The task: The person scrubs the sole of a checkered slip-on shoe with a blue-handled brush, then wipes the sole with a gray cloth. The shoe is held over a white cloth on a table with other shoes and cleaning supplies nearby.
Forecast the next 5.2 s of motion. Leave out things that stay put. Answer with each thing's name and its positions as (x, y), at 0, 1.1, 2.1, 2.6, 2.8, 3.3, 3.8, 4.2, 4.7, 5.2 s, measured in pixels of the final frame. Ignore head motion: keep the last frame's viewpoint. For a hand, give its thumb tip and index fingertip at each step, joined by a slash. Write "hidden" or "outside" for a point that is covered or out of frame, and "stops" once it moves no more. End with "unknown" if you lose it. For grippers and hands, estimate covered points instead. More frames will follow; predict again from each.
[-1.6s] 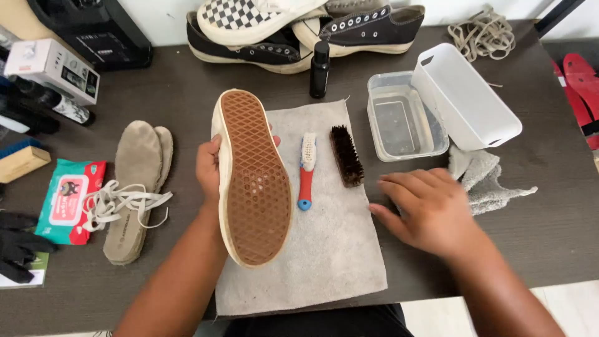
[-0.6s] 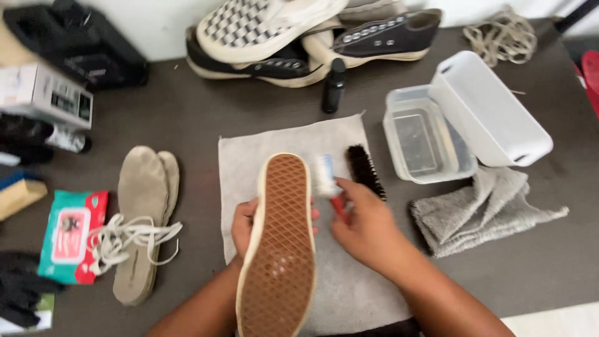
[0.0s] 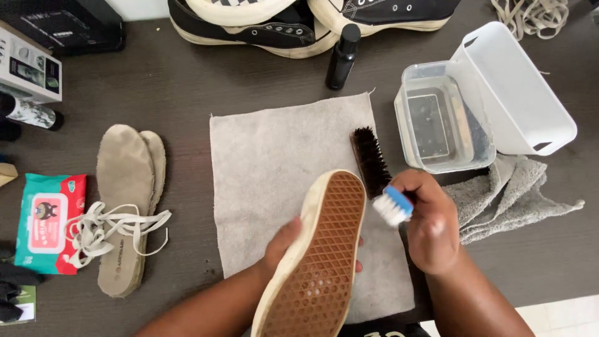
checkered slip-on shoe with brown sole: (314, 262) (312, 272) (315, 277) (315, 271) (305, 260) (298, 264) (303, 264) (297, 268) stops
blue and red brush with white bristles: (401, 200) (387, 272) (417, 245) (419, 282) (379, 270) (352, 308) (367, 195) (360, 231) (362, 261) (366, 219)
left hand: (298, 219)/(355, 221) (318, 236)/(313, 248) (323, 253)/(327, 263) (310, 241)/(323, 249) (301, 226)/(304, 235) (300, 224)/(309, 237) (294, 226)/(341, 230) (293, 225)/(342, 242) (290, 222)/(333, 235) (290, 223)/(341, 243)
right hand: (437, 221)/(391, 199) (413, 233)/(419, 242) (435, 220)/(422, 229) (406, 233)/(419, 240) (373, 220)/(386, 234) (351, 243)/(358, 255) (369, 172)/(375, 185) (357, 198)/(367, 202) (349, 216)/(368, 224) (359, 186)/(373, 193)

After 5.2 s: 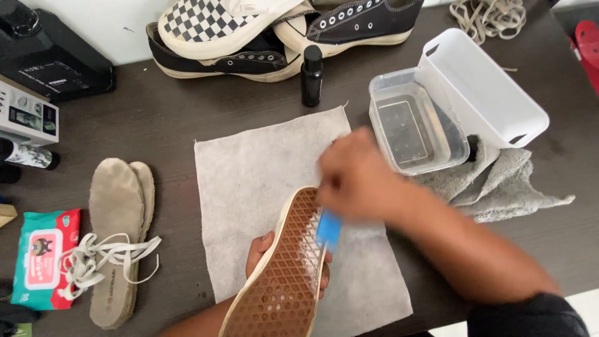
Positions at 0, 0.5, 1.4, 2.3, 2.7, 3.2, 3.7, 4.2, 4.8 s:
checkered slip-on shoe with brown sole: (283, 274) (278, 279) (278, 277) (286, 278) (287, 272) (287, 277) (297, 275) (289, 276) (298, 276)
blue and red brush with white bristles: (332, 215) (323, 261) (321, 241) (338, 194) (337, 191) (321, 267) (341, 209) (318, 273) (340, 208)
left hand: (275, 233)/(326, 248) (273, 234)/(322, 247) (269, 238)/(321, 242) (273, 244)/(324, 242) (280, 245)/(300, 243) (283, 240)/(296, 241) (290, 242)/(293, 250) (287, 240)/(293, 249) (289, 244)/(296, 258)
right hand: (330, 187)/(342, 192) (312, 223)/(325, 224) (322, 200)/(334, 203) (334, 170)/(343, 182) (327, 169)/(341, 176) (315, 216)/(326, 223) (337, 174)/(349, 190) (322, 218)/(326, 230) (336, 182)/(347, 192)

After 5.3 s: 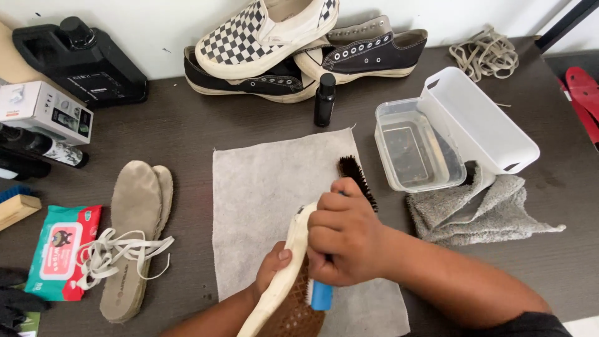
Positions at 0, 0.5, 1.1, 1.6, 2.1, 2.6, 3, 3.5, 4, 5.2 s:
checkered slip-on shoe with brown sole: (290, 286) (305, 285) (301, 289) (306, 285) (292, 288) (307, 286) (310, 283) (298, 287) (305, 281) (297, 290)
blue and red brush with white bristles: (323, 279) (347, 211) (329, 269) (342, 218) (316, 300) (336, 222) (338, 218) (321, 288) (336, 219) (321, 299)
left hand: (294, 252)/(301, 264) (299, 256)/(307, 266) (301, 260)/(306, 272) (301, 256)/(317, 264) (299, 256)/(309, 264) (302, 257)/(308, 269) (304, 257)/(313, 265) (301, 257)/(312, 263) (299, 254)/(309, 264) (306, 259)/(318, 265)
right hand: (326, 231)/(328, 241) (355, 180)/(361, 196) (329, 223)/(341, 232) (347, 189)/(352, 199) (315, 245)/(329, 256) (350, 195)/(352, 208) (343, 190)/(353, 198) (322, 239)/(331, 244) (351, 194)/(346, 203) (331, 243)/(328, 254)

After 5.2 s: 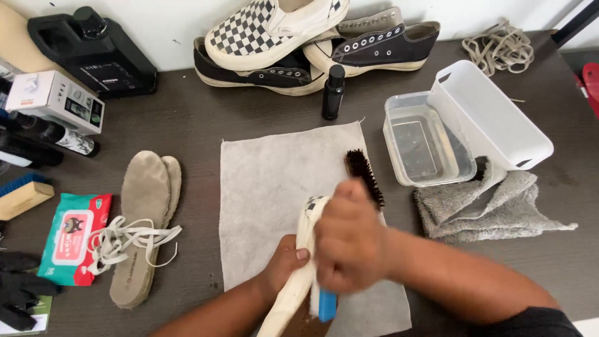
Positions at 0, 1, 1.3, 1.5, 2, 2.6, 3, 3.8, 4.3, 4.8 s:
checkered slip-on shoe with brown sole: (301, 283) (300, 281) (305, 278) (306, 275) (300, 275) (307, 275) (312, 277) (296, 281) (308, 274) (307, 276)
blue and red brush with white bristles: (328, 288) (322, 276) (332, 238) (337, 230) (328, 248) (342, 211) (341, 223) (311, 292) (336, 213) (324, 243)
left hand: (311, 253)/(323, 259) (308, 246)/(313, 257) (302, 241)/(305, 257) (304, 240)/(313, 252) (301, 242)/(312, 250) (303, 240)/(311, 252) (313, 245)/(313, 256) (310, 244)/(318, 253) (303, 240)/(306, 258) (304, 249)/(312, 257)
right hand: (338, 234)/(335, 245) (336, 220)/(338, 229) (350, 195)/(351, 206) (342, 201)/(346, 208) (344, 209)/(349, 215) (347, 181)/(350, 195) (346, 185)/(350, 196) (331, 231)/(333, 241) (346, 190)/(348, 198) (331, 195)/(339, 207)

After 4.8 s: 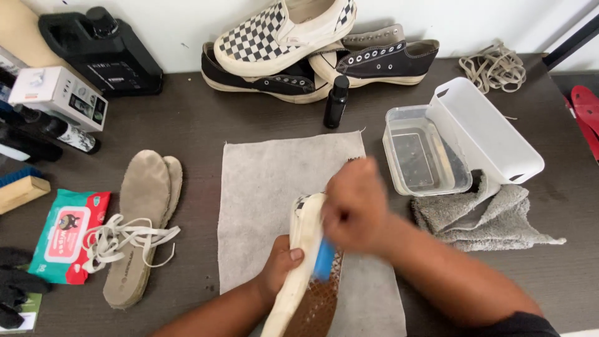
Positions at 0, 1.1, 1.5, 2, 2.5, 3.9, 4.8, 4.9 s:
checkered slip-on shoe with brown sole: (305, 279) (306, 285) (307, 283) (303, 281) (287, 282) (290, 275) (295, 277) (285, 277)
blue and red brush with white bristles: (327, 245) (321, 252) (351, 211) (358, 201) (327, 260) (318, 275) (347, 221) (328, 261)
left hand: (303, 252)/(310, 260) (312, 254)/(309, 266) (303, 260)/(309, 269) (306, 249)/(317, 258) (301, 235)/(299, 253) (296, 238)/(297, 250) (296, 242)/(300, 257) (295, 240)/(302, 254)
right hand: (336, 198)/(343, 210) (344, 197)/(344, 211) (362, 175)/(368, 188) (368, 169)/(373, 182) (322, 217)/(338, 227) (327, 228)/(333, 238) (354, 186)/(360, 195) (344, 213)/(343, 225)

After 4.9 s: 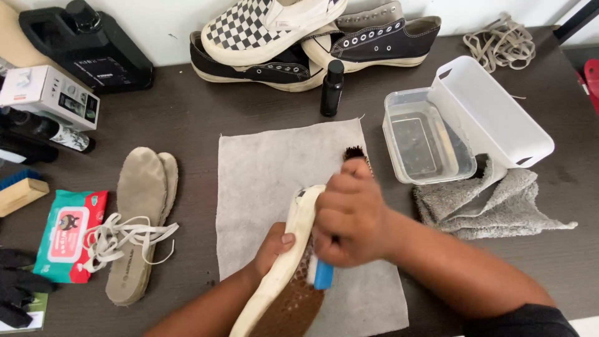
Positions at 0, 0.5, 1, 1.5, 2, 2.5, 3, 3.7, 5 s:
checkered slip-on shoe with brown sole: (286, 271) (300, 275) (291, 276) (294, 275) (293, 274) (296, 276) (292, 269) stops
blue and red brush with white bristles: (324, 258) (349, 208) (328, 250) (343, 224) (341, 229) (350, 215) (349, 216) (343, 220) (341, 217)
left hand: (296, 235)/(303, 248) (302, 239)/(301, 254) (304, 239)/(306, 252) (302, 242)/(307, 255) (300, 243)/(318, 243) (299, 247)/(313, 252) (288, 238)/(301, 248) (306, 232)/(305, 249) (299, 229)/(300, 247)
right hand: (339, 208)/(339, 221) (364, 174)/(356, 186) (345, 197)/(348, 212) (348, 193)/(359, 203) (356, 184)/(359, 199) (355, 175)/(366, 186) (355, 183)/(366, 194) (338, 191)/(356, 198) (343, 188)/(358, 198)

